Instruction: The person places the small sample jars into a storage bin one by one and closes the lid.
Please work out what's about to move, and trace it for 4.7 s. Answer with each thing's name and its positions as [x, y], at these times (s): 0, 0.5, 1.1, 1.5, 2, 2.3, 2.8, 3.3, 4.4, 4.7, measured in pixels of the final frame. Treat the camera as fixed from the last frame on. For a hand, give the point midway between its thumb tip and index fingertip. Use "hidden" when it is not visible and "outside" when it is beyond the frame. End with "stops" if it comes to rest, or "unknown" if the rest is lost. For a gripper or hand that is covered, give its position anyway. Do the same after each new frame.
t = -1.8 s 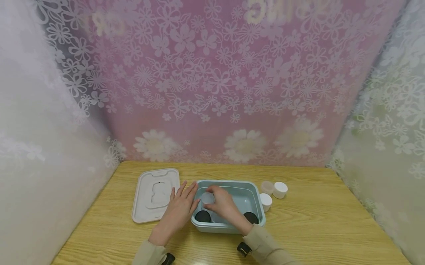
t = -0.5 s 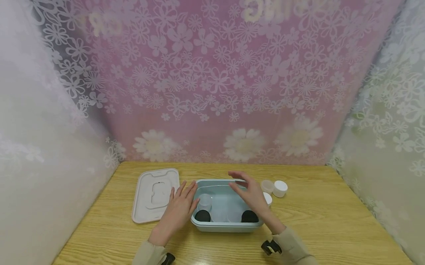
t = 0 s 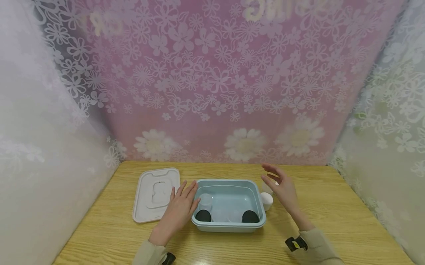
white-lidded small sample jar: [281, 189] [281, 189] [281, 189] [284, 185] [278, 178] [267, 177] [247, 181] [228, 190] [219, 201] [219, 201]
right hand: [266, 170] [286, 173] [285, 186] [288, 182] [283, 175] [272, 175] [252, 179] [233, 189] [224, 193] [231, 186]

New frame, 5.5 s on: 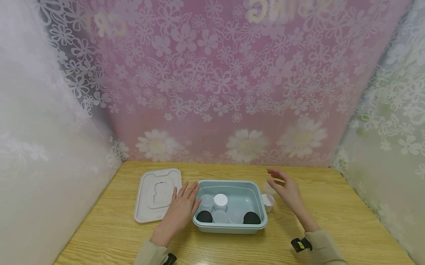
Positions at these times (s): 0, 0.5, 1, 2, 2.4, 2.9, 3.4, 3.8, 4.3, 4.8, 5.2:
clear small sample jar: [268, 188] [268, 188] [269, 187] [269, 175] [258, 176] [241, 188] [237, 198] [234, 201] stops
right hand: [271, 175] [277, 182] [272, 184] [273, 172] [261, 174] [245, 186] [239, 197] [237, 202] [241, 189] [260, 179] [270, 187]

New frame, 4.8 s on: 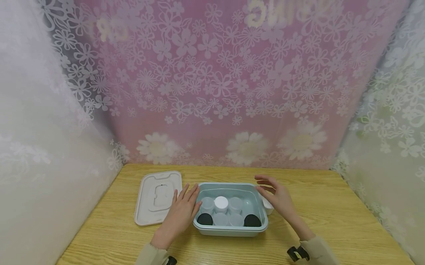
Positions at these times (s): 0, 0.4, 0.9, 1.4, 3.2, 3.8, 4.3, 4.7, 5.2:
white-lidded small sample jar: [268, 205] [268, 205] [269, 204] [271, 197] [250, 200] [248, 203] stops
right hand: [260, 182] [270, 189] [271, 201] [275, 195] [253, 198] [253, 203] [251, 203] [248, 200] [240, 186]

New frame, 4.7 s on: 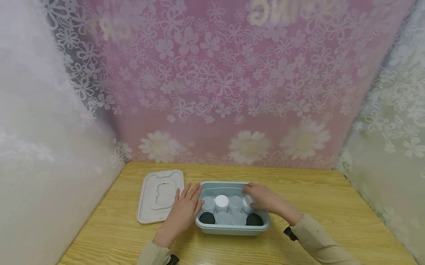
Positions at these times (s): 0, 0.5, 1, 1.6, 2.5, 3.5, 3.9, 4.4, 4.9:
white storage bin lid: [161, 196] [161, 196] [161, 196] [162, 196] [156, 207] [150, 215] [147, 209] [158, 198] [182, 188]
left hand: [208, 193] [208, 191] [180, 180] [147, 196] [136, 215] [131, 216] [127, 210] [137, 198] [162, 185]
right hand: [250, 200] [242, 185] [223, 187] [195, 195] [176, 210] [177, 216] [177, 211] [190, 196] [216, 183]

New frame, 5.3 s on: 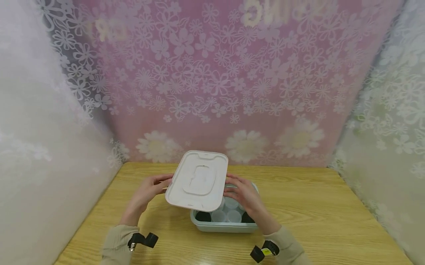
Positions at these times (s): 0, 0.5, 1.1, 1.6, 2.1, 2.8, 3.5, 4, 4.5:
white storage bin lid: [199, 180] [213, 180] [214, 180] [216, 177] [229, 165] [215, 165] [220, 180] [220, 172] [223, 168]
left hand: [179, 176] [193, 176] [195, 175] [194, 171] [206, 175] [191, 173] [192, 172] [191, 168] [191, 172]
right hand: [231, 177] [243, 178] [244, 179] [245, 179] [248, 177] [255, 168] [255, 174] [257, 169] [259, 170]

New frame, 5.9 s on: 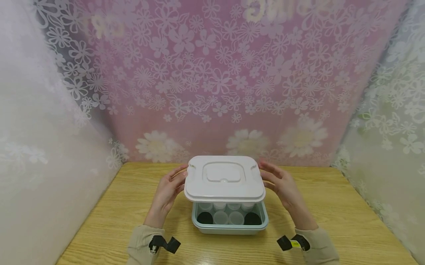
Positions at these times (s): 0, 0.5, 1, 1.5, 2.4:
white storage bin lid: [224, 177] [225, 180] [229, 190] [229, 197] [229, 201]
left hand: [192, 169] [193, 170] [199, 183] [200, 188] [201, 192]
right hand: [265, 167] [264, 171] [266, 180] [264, 187] [263, 193]

